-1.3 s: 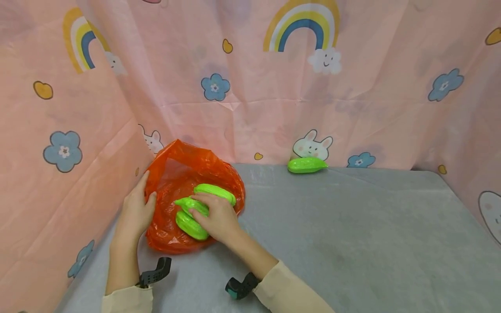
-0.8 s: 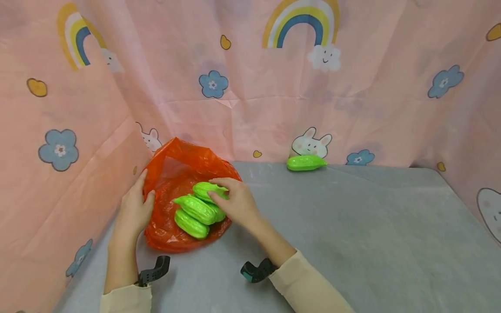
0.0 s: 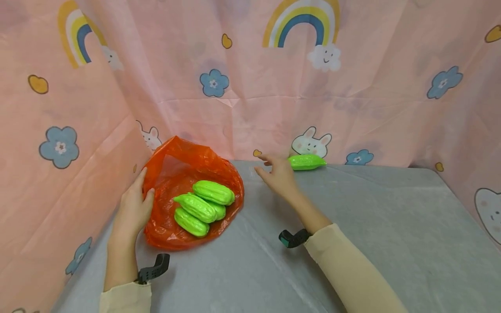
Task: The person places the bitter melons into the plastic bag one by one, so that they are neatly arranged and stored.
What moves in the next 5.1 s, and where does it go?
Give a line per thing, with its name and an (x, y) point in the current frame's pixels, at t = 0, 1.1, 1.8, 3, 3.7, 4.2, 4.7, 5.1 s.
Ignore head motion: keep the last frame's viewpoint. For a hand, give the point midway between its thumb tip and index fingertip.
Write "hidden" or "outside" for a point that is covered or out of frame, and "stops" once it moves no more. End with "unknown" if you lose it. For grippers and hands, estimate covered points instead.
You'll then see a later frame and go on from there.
green bitter melon: (306, 162) (301, 162) (297, 174) (300, 184) (305, 182) (310, 179) (307, 173) (290, 164)
right hand: (263, 162) (304, 156) (297, 168) (299, 180) (307, 182) (315, 177) (312, 169) (294, 161)

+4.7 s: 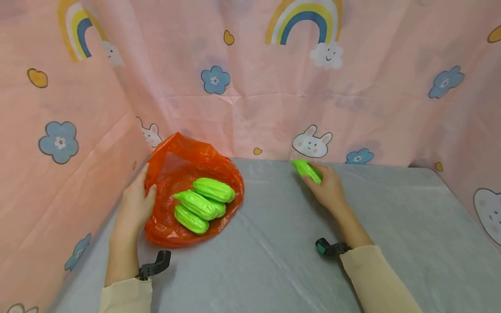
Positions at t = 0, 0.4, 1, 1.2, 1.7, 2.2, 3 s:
green bitter melon: (308, 171) (291, 163) (240, 166) (228, 171) (207, 181) (196, 184) (195, 188)
right hand: (312, 168) (295, 160) (245, 165) (233, 169) (213, 179) (201, 184) (200, 186)

